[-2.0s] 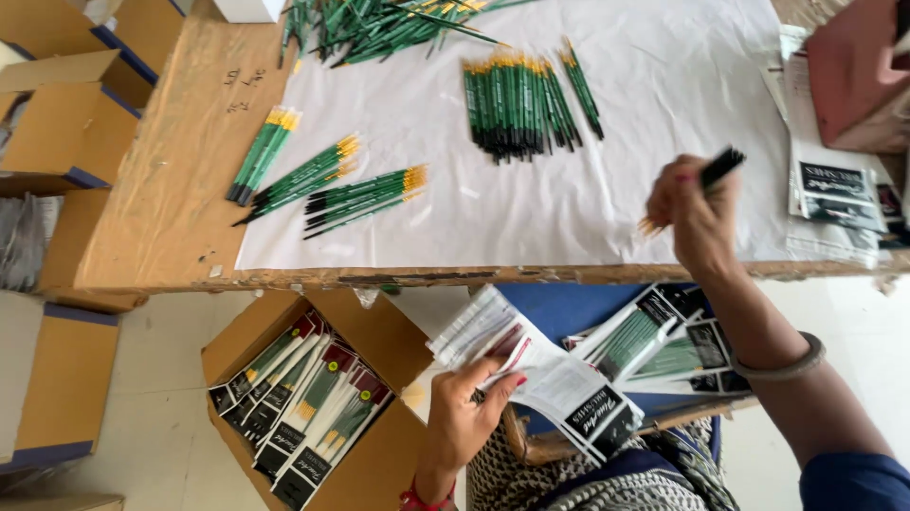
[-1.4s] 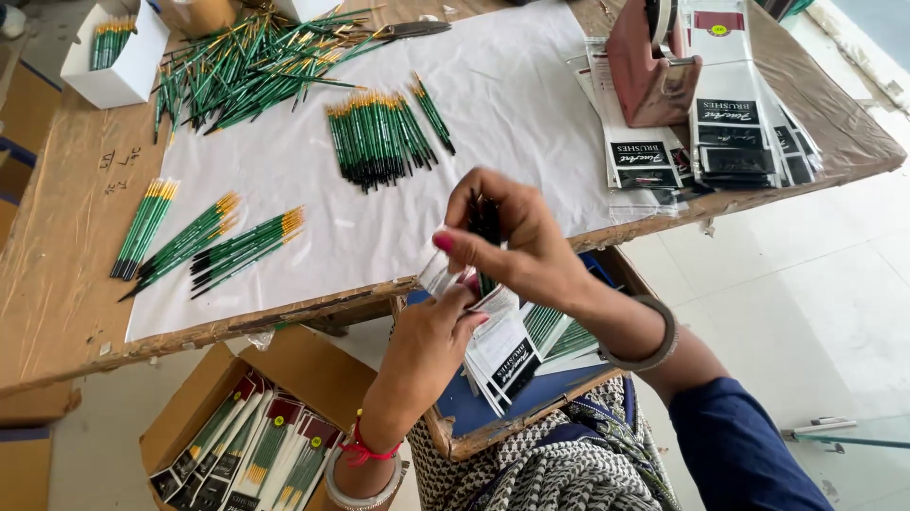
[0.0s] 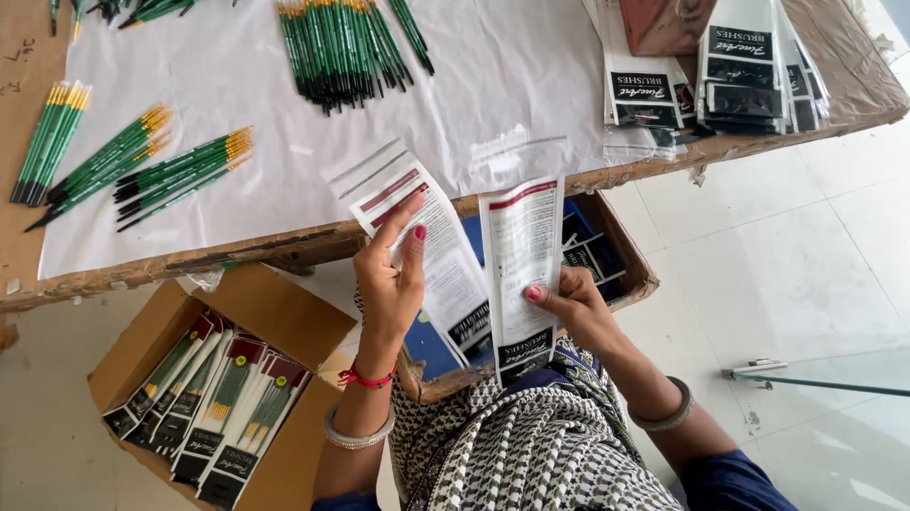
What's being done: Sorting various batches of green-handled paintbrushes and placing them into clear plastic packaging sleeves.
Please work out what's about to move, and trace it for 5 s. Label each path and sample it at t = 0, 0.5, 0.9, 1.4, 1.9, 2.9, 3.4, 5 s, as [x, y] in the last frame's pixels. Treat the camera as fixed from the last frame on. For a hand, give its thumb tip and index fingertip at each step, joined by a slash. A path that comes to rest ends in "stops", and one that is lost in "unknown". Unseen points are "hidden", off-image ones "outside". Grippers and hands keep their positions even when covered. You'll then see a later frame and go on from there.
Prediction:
printed plastic brush sleeve: [522, 270] [505, 308] [504, 310] [499, 316] [500, 326] [557, 263] [585, 256] [585, 256]
stack of printed plastic sleeves: [427, 255] [461, 235] [459, 229] [451, 241] [453, 267] [391, 236] [337, 319] hidden
round yellow sticker: hidden hidden hidden hidden hidden hidden [410, 322] [667, 101]
left hand: [425, 229]/[422, 198] [478, 249]/[488, 231] [493, 263]/[492, 224] [473, 261]/[473, 225] [463, 284]/[471, 270] [398, 274]/[394, 278] [289, 288]/[288, 291] unknown
right hand: [526, 295]/[515, 289] [556, 247]/[555, 237] [494, 247]/[481, 218] [642, 207]/[628, 184] [542, 260]/[540, 264] [528, 267]/[510, 251] [417, 321]/[404, 321] [679, 89]/[683, 85]

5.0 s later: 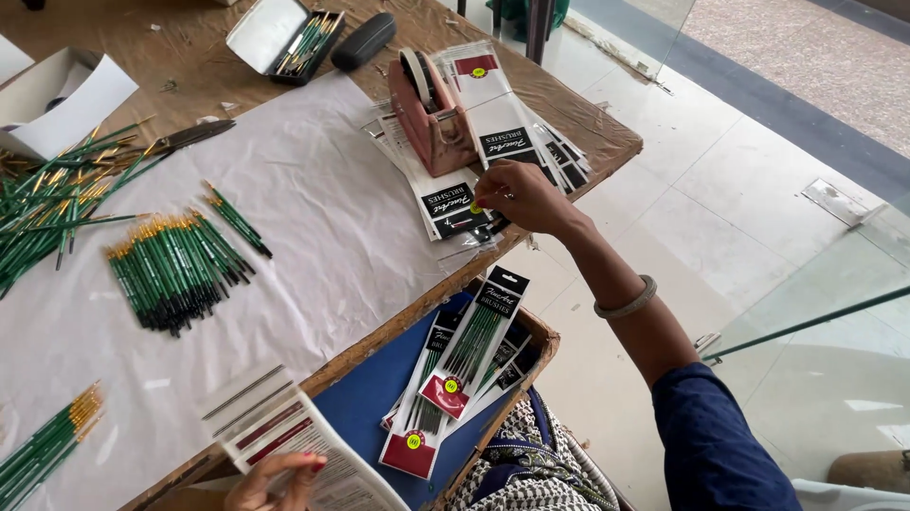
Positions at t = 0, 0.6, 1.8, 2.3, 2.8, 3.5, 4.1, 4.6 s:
bundle of green paintbrushes: [40, 450] [40, 450] [40, 450] [40, 450] [40, 450] [10, 450] [274, 258] [337, 365]
printed plastic brush sleeve: hidden hidden hidden [328, 453] [345, 482] [350, 475] [316, 475] [331, 400]
stack of printed plastic sleeves: hidden [312, 470] [278, 451] [310, 434] [329, 467] [337, 473] [297, 473] [315, 382]
round yellow sticker: [476, 207] [460, 196] [428, 214] stops
right hand: [479, 197]/[482, 193] [462, 191]/[464, 187] outside [363, 503]/[354, 400] [338, 437]/[362, 440] [29, 475]/[12, 428] [241, 283]/[276, 295] [295, 396]/[321, 402]

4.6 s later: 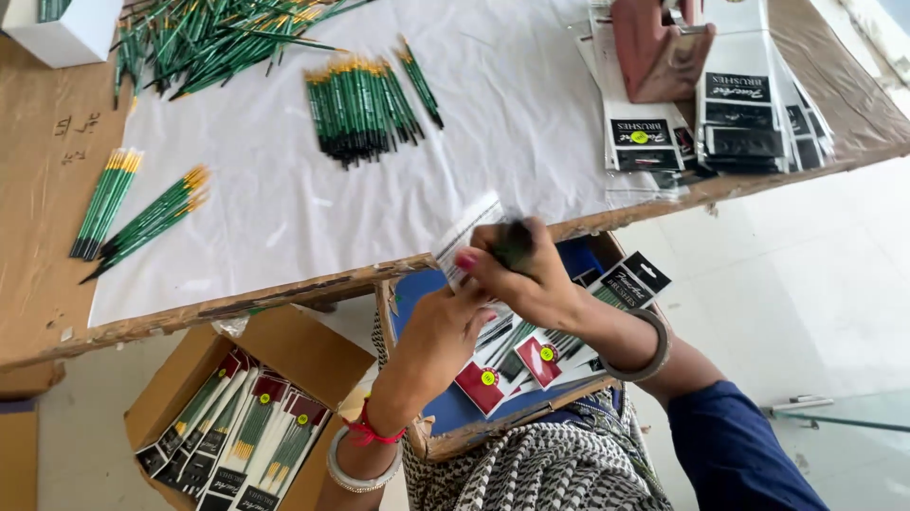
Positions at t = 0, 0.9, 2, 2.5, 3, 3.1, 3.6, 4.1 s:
printed plastic brush sleeve: [481, 277] [505, 316] [512, 343] [525, 358] [508, 369] [506, 370] [511, 377] [514, 356]
stack of printed plastic sleeves: [472, 255] [460, 278] [463, 275] [467, 292] [456, 298] [449, 302] [462, 318] [420, 300]
left hand: [495, 311]/[497, 281] [458, 306]/[436, 271] [494, 310]/[500, 289] [506, 337]/[509, 302] [478, 333]/[488, 304] [475, 338]/[482, 317] [460, 367]/[475, 361] [445, 336]/[438, 328]
right hand: [477, 255]/[487, 272] [517, 354]/[510, 338] [553, 291]/[554, 273] [545, 287]/[534, 278] [544, 319]/[536, 301] [536, 319]/[534, 315] [546, 335]/[547, 343] [524, 356]/[517, 345]

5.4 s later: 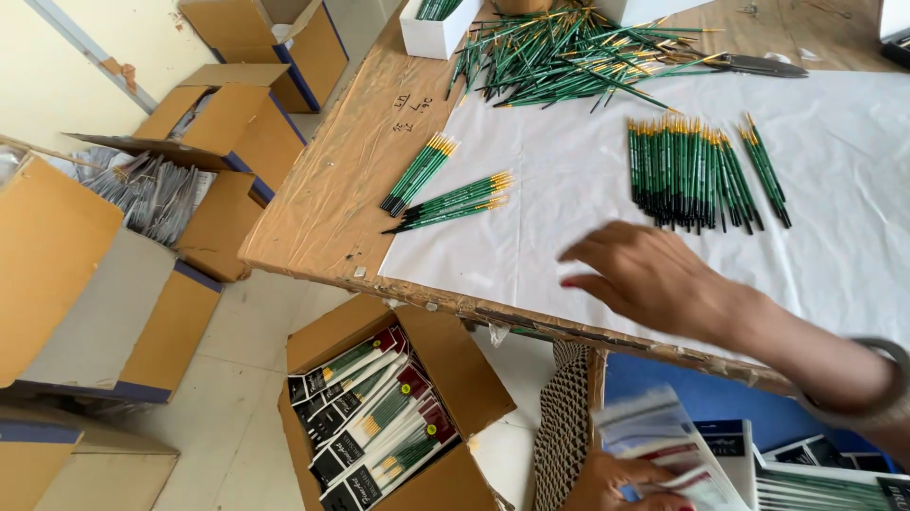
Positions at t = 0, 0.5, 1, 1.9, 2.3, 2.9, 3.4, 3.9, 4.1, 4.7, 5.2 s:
bundle of green paintbrushes: [452, 202] [430, 213] [862, 240] outside [843, 480] hidden hidden hidden hidden hidden hidden
printed plastic brush sleeve: hidden hidden [662, 461] [860, 494] [845, 463] outside outside outside outside outside outside
printed plastic brush sleeve: hidden hidden hidden hidden hidden hidden hidden [709, 434] [665, 403] [746, 449] [779, 462]
stack of printed plastic sleeves: hidden hidden [651, 441] [816, 429] [812, 417] [823, 474] [795, 445] [699, 416] [659, 392] [742, 438] [776, 453]
right hand: [568, 290]/[565, 264] [444, 222]/[446, 205] [781, 274]/[774, 262] outside outside outside/[811, 493] outside/[756, 468] outside outside outside outside

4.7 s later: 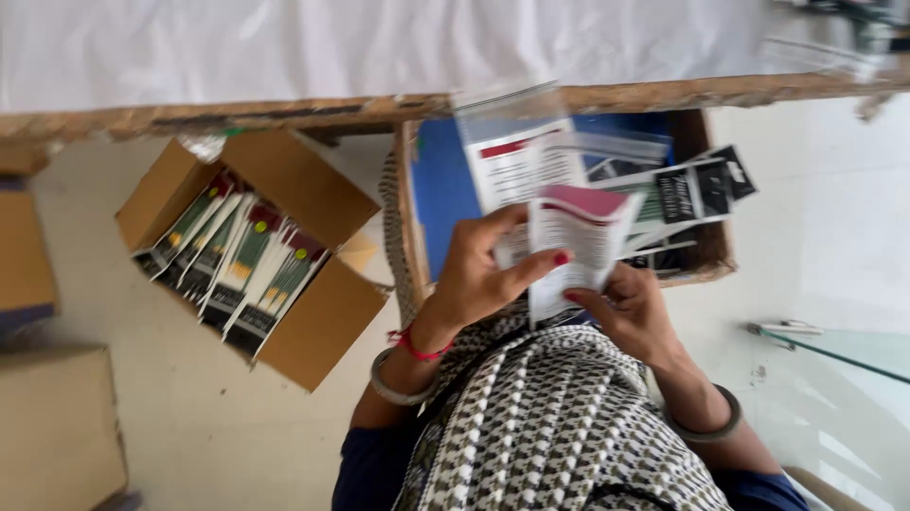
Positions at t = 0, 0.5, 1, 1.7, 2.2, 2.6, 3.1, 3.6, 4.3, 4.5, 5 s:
printed plastic brush sleeve: [573, 253] [616, 248] [564, 259] [641, 250] [574, 286] [547, 287] [540, 281] [592, 197] [587, 160] stops
printed plastic brush sleeve: [523, 173] [555, 175] [532, 186] [569, 202] [546, 208] [524, 213] [511, 198] [362, 182] [512, 276] [485, 275] [363, 176]
stack of printed plastic sleeves: [519, 163] [552, 167] [529, 177] [560, 193] [540, 198] [523, 201] [507, 188] [353, 170] [487, 255] [462, 252] [366, 171]
left hand: [563, 254]/[561, 230] [570, 252]/[582, 222] [554, 232]/[571, 218] [588, 276]/[607, 240] [560, 255]/[584, 232] [534, 269]/[551, 259] [525, 268]/[528, 256] [422, 232]/[387, 203] [496, 259]/[486, 214] [477, 251]/[455, 195] [336, 169]/[336, 153]
right hand: [572, 298]/[570, 283] [575, 301]/[578, 280] [653, 226]/[645, 225] [683, 205]/[683, 196] [644, 252]/[648, 240] [628, 257]/[626, 260] [618, 253]/[617, 255] [612, 274]/[610, 211] [523, 198]/[525, 205] [486, 189]/[495, 201] outside/[257, 4]

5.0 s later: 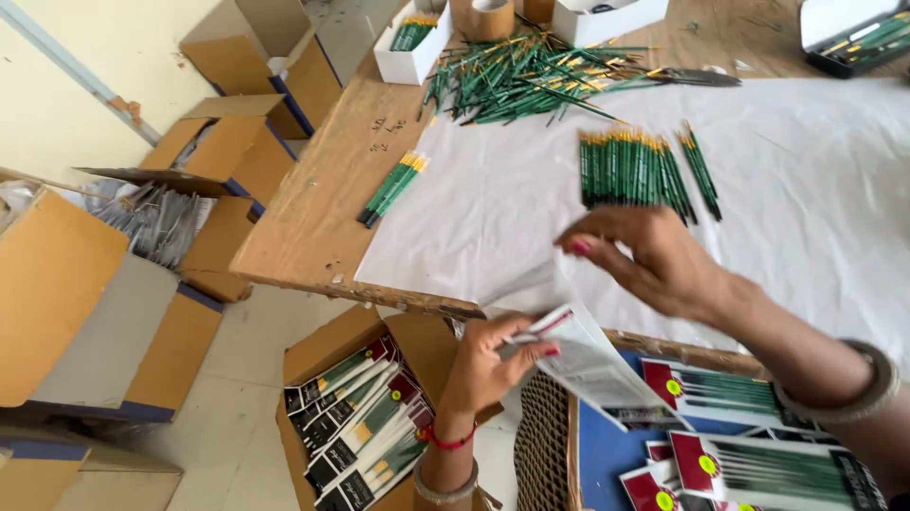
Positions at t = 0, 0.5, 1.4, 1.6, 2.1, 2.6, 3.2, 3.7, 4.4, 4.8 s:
bundle of green paintbrushes: [392, 189] [370, 186] [889, 155] outside outside hidden hidden hidden hidden hidden
printed plastic brush sleeve: [590, 362] [540, 325] [551, 342] [588, 359] [738, 393] [746, 377] [698, 462] [691, 484] outside outside
stack of printed plastic sleeves: [576, 355] [532, 315] [543, 333] [579, 345] [725, 365] [732, 348] [673, 394] [661, 383] [725, 416] [717, 435]
left hand: [552, 348]/[554, 336] [524, 290]/[531, 271] [522, 279]/[525, 267] [561, 296]/[564, 284] [734, 412]/[749, 390] [734, 407]/[725, 397] [671, 401]/[641, 321] [656, 401]/[675, 380] [752, 483]/[758, 444] [734, 487]/[746, 453]
right hand: [574, 251]/[565, 250] [401, 185]/[374, 180] [795, 167]/[795, 193] [879, 217]/[865, 262] [827, 335]/[824, 342] [903, 455]/[898, 402] [681, 472]/[667, 486] [701, 501]/[668, 503] [779, 478]/[764, 436] outside

